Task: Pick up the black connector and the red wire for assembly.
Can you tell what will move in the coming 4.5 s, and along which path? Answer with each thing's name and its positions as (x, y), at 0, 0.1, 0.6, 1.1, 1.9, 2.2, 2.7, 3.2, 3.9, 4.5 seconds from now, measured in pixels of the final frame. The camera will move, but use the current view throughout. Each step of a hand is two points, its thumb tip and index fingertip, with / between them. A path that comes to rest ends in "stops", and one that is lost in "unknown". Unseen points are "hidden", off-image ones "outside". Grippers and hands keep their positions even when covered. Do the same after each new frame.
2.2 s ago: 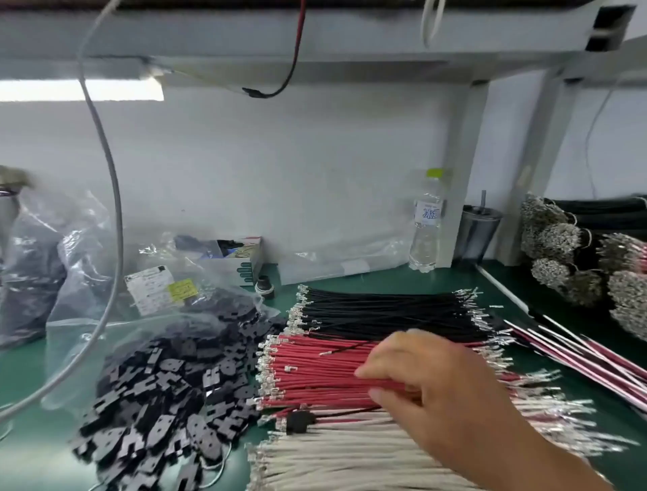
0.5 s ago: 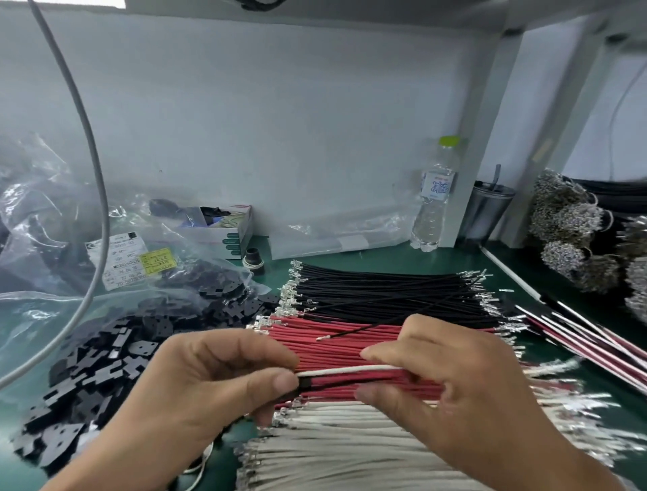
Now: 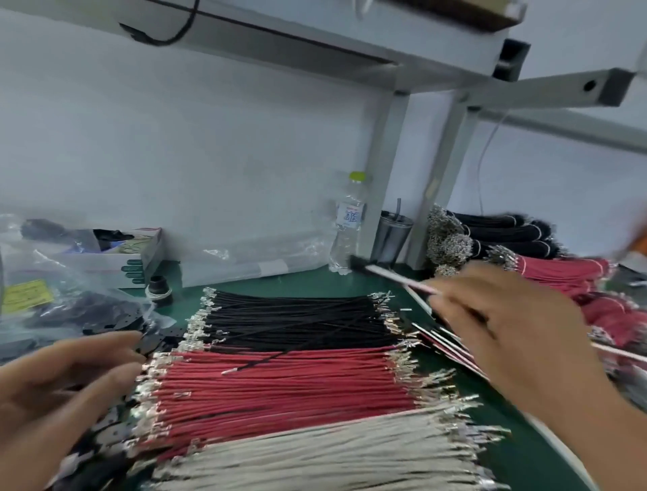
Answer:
black connector with three wires: (414, 284) (471, 293) hidden hidden hidden hidden hidden hidden hidden hidden
black plastic connector: hidden hidden hidden hidden (132, 323) (155, 365) (164, 385) (171, 397) (173, 394) (167, 360)
black wire with metal terminals: (303, 342) (303, 342) (315, 337) (265, 317) (274, 304) (251, 339) (215, 370) (213, 381) (204, 382) (211, 356)
right hand: (432, 288)/(418, 291) (498, 300)/(487, 292) (341, 325)/(331, 321) (310, 309)/(293, 299) (315, 296)/(303, 286) (279, 332)/(272, 325) (240, 358)/(234, 360) (231, 370)/(225, 372) (219, 371)/(219, 374) (220, 388)/(215, 372)

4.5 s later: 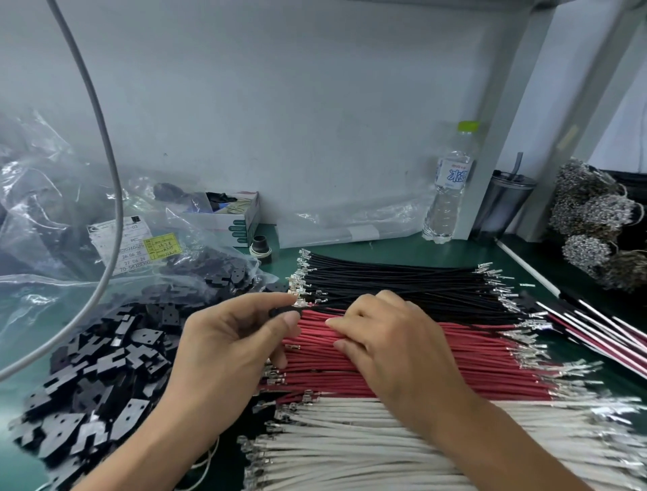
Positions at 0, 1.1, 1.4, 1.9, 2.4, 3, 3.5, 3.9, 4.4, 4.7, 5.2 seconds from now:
black plastic connector: (285, 312) (280, 295) (294, 309) (299, 318) (298, 325) (306, 337) (306, 336) (313, 342) (311, 346) (293, 328) (287, 328)
black wire with metal terminals: (329, 313) hidden hidden hidden hidden hidden hidden hidden hidden (348, 337) hidden
red wire with metal terminals: hidden (347, 289) (342, 309) (346, 318) (347, 329) (346, 338) (340, 334) (344, 339) (338, 352) (348, 332) hidden
left hand: (295, 320)/(298, 297) (281, 307)/(277, 289) (285, 317)/(293, 301) (295, 324)/(302, 307) (290, 325)/(308, 318) (301, 341)/(310, 329) (299, 339)/(307, 326) (320, 368)/(329, 326) (317, 354)/(327, 346) (299, 339)/(306, 323) (294, 339)/(302, 315)
right hand: (329, 345)/(323, 329) (385, 291)/(369, 279) (372, 310)/(356, 306) (364, 312)/(360, 325) (361, 323)/(361, 333) (355, 331)/(360, 351) (353, 327)/(351, 342) (353, 332)/(356, 342) (344, 346)/(353, 356) (317, 422)/(327, 397) (358, 339)/(362, 350)

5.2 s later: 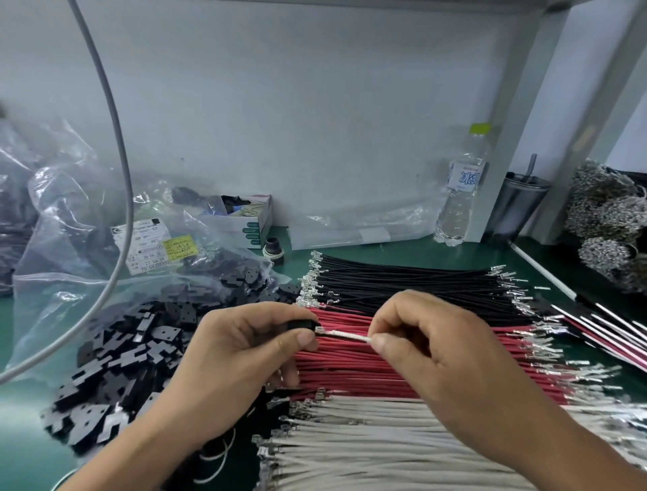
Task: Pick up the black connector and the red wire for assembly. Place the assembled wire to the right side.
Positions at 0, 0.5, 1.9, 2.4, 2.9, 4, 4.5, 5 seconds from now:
black plastic connector: (300, 326) (304, 325) (311, 340) (316, 351) (288, 249) hidden hidden hidden
white wire with metal terminals: (357, 337) (354, 336) (342, 343) (343, 351) (383, 268) hidden hidden hidden
black plastic connector: hidden hidden hidden hidden hidden hidden (250, 314) (294, 333)
black wire with metal terminals: hidden hidden hidden hidden hidden hidden (383, 208) (364, 320)
left hand: (307, 337)/(315, 314) (307, 337)/(317, 315) (318, 353)/(326, 333) (333, 362)/(340, 349) (266, 285)/(270, 262) (233, 388)/(246, 367) (257, 345)/(267, 314) (305, 351)/(312, 330)
right hand: (371, 337)/(374, 348) (370, 336)/(366, 347) (354, 337)/(347, 341) (353, 338)/(352, 349) (419, 273)/(411, 263) (358, 292)/(356, 287) (430, 214)/(405, 198) (378, 314)/(373, 317)

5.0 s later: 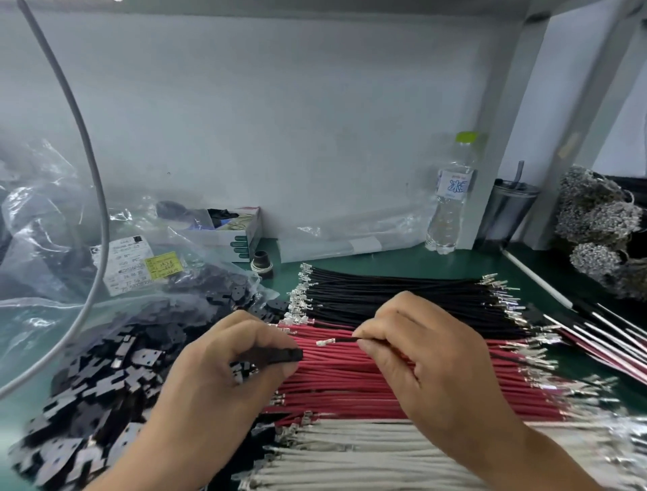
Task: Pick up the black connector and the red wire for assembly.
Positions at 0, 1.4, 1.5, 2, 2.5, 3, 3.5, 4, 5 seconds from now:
black plastic connector: (278, 355) (297, 375) (301, 377) (299, 374) (269, 321) (263, 321) (280, 329) (286, 338) (301, 352)
black wire with metal terminals: (350, 340) (337, 369) (333, 371) (324, 369) (311, 328) hidden hidden hidden hidden
red wire with metal terminals: hidden hidden hidden hidden hidden (320, 345) (346, 335) (332, 338) (324, 353)
left hand: (290, 373)/(296, 352) (313, 398)/(321, 373) (317, 398)/(325, 376) (315, 388)/(325, 369) (278, 334)/(278, 304) (271, 333)/(271, 301) (272, 346)/(283, 318) (277, 351)/(292, 328) (304, 368)/(306, 332)
right hand: (363, 334)/(359, 336) (349, 362)/(341, 361) (343, 363)/(337, 364) (332, 358)/(333, 362) (324, 363)/(311, 343) (338, 349)/(330, 349) (362, 335)/(361, 339) (355, 336)/(346, 332) (341, 352)/(331, 351)

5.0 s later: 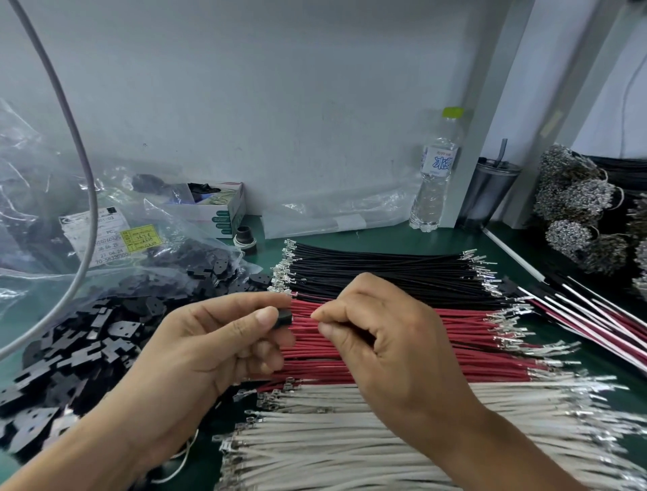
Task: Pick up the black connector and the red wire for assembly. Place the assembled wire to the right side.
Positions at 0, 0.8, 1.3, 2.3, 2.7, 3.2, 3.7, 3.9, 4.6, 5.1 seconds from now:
black plastic connector: (282, 318) (268, 328) (264, 324) (264, 320) (263, 321) (269, 338) (268, 337) (241, 300) (505, 199) hidden
black wire with metal terminals: hidden (308, 334) (326, 328) hidden hidden hidden hidden (300, 306) (580, 221) hidden
red wire with metal terminals: (305, 319) (308, 328) (326, 323) hidden hidden hidden hidden (302, 305) (583, 220) hidden
white wire with metal terminals: hidden hidden hidden (321, 320) (314, 325) (299, 335) (298, 339) (306, 300) (584, 213) hidden
left hand: (285, 330)/(287, 300) (285, 342)/(290, 320) (278, 337)/(284, 311) (276, 337)/(279, 312) (277, 340)/(282, 316) (290, 353)/(295, 333) (285, 353)/(288, 333) (260, 316)/(265, 292) (226, 364)/(199, 354) (196, 360)/(181, 351)
right hand: (322, 317)/(312, 317) (321, 340)/(330, 337) (316, 387)/(316, 387) (337, 313)/(330, 315) (328, 321)/(325, 321) (315, 322)/(314, 323) (311, 323)/(312, 333) (324, 302)/(328, 311) (633, 237)/(626, 247) (501, 288)/(491, 282)

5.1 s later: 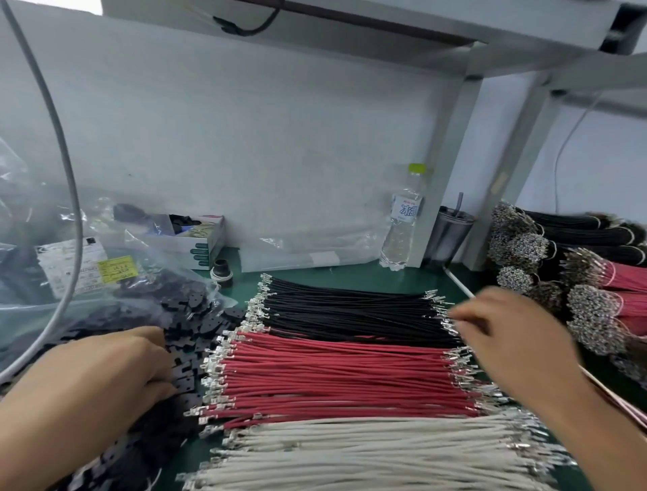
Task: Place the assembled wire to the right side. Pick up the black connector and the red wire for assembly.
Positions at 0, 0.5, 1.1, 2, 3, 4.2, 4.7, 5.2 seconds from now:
black plastic connector: hidden (167, 375) (203, 340) (241, 363) (240, 353) (210, 328) (229, 334) (230, 341)
black wire with metal terminals: hidden hidden (315, 318) (283, 358) (282, 349) (403, 354) (419, 355) hidden
red wire with metal terminals: hidden hidden hidden hidden hidden (271, 349) (275, 346) (286, 338)
left hand: (163, 395)/(148, 385) (189, 387)/(182, 372) (216, 360)/(222, 339) (245, 385)/(248, 357) (248, 367)/(248, 344) (217, 336)/(216, 315) (216, 338)/(230, 330) (223, 340)/(242, 335)
right hand: (454, 328)/(446, 323) (311, 302)/(303, 298) (335, 323)/(326, 317) (299, 355)/(291, 354) (303, 338)/(299, 333) (292, 349)/(281, 348) (295, 347)/(285, 349) (308, 337)/(300, 343)

